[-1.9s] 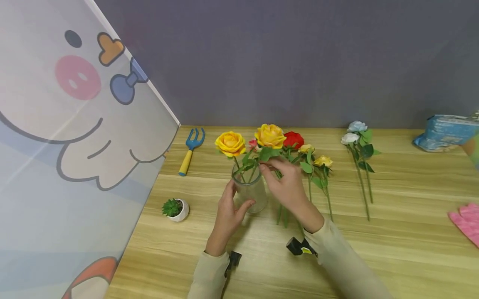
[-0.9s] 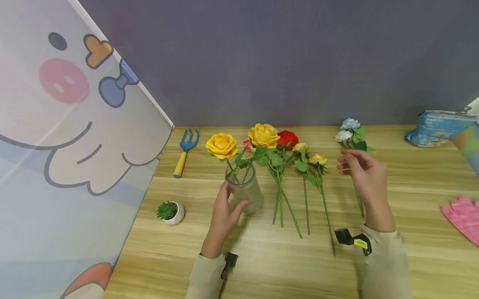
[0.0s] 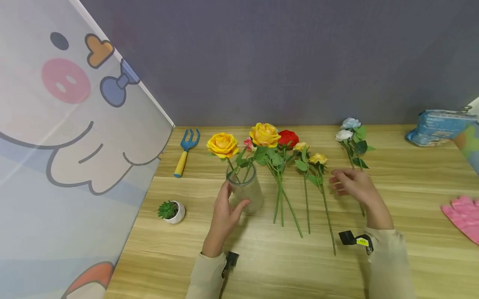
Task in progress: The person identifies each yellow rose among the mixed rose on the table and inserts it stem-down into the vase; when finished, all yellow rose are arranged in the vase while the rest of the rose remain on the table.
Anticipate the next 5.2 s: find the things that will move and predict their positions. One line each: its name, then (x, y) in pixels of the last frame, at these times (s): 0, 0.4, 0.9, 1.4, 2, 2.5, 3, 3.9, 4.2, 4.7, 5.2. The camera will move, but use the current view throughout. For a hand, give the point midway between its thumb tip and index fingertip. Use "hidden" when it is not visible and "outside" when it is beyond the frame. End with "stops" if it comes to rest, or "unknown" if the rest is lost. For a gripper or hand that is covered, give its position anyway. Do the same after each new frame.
yellow rose: (322, 188) (322, 188) (322, 188) (322, 188) (321, 188) (323, 187) (325, 185) (330, 179) (337, 177) (348, 173) (364, 170)
right hand: (339, 173) (338, 184) (334, 191) (331, 197) (327, 199) (329, 198) (330, 196) (332, 188) (338, 185) (346, 180) (357, 174)

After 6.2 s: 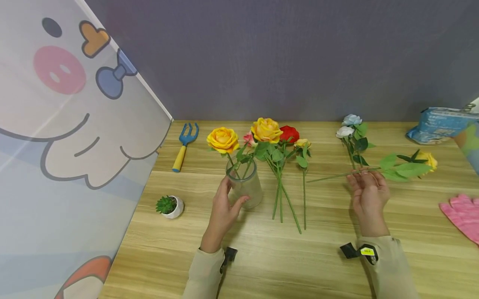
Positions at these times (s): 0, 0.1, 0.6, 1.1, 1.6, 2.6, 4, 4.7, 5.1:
yellow rose: (382, 169) (384, 169) (388, 170) (392, 170) (395, 169) (394, 163) (373, 153) (359, 139) (342, 133)
right hand: (371, 171) (372, 172) (377, 172) (381, 170) (381, 168) (373, 164) (342, 155) (315, 149) (299, 146)

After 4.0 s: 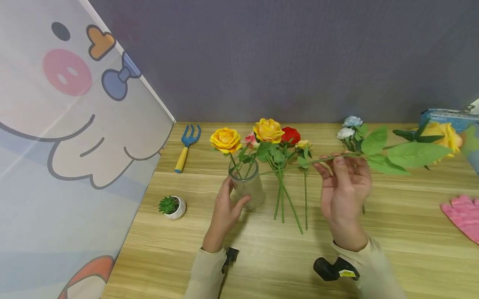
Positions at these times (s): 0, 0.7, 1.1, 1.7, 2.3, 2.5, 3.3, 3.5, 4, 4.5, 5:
yellow rose: (373, 152) (359, 138) (343, 133) (313, 130) (286, 136) (273, 141) (267, 156) stops
right hand: (342, 155) (317, 148) (301, 145) (276, 150) (263, 155) (260, 160) (320, 161) (330, 160) (326, 166) (319, 171) (316, 172)

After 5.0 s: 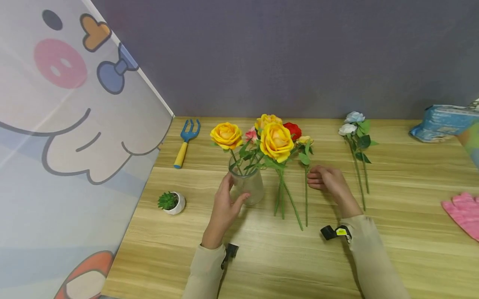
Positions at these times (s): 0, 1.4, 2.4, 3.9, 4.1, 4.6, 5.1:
yellow rose: (306, 168) (306, 166) (311, 161) (348, 144) (353, 144) (365, 143) (374, 142)
right hand: (317, 169) (310, 174) (312, 172) (338, 155) (343, 155) (350, 153) (355, 151)

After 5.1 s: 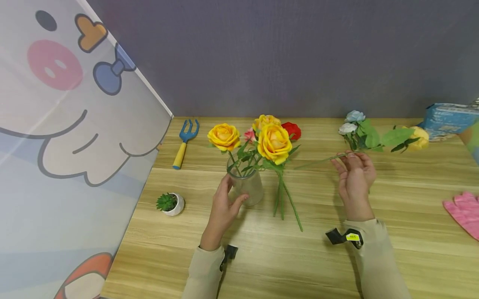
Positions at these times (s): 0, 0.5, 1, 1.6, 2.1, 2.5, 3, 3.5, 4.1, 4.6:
yellow rose: (373, 149) (379, 149) (386, 150) (391, 150) (394, 150) (395, 151) (394, 153) (392, 159) (389, 168) (385, 174)
right hand: (355, 151) (360, 151) (364, 149) (368, 150) (369, 153) (370, 154) (366, 156) (359, 160) (344, 169) (336, 173)

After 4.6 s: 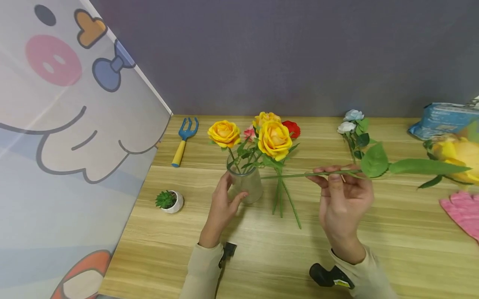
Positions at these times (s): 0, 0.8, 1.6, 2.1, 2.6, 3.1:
yellow rose: (384, 170) (374, 174) (370, 179) (354, 179) (325, 170) (297, 151)
right hand: (335, 170) (319, 170) (304, 171) (293, 175) (277, 167) (267, 161)

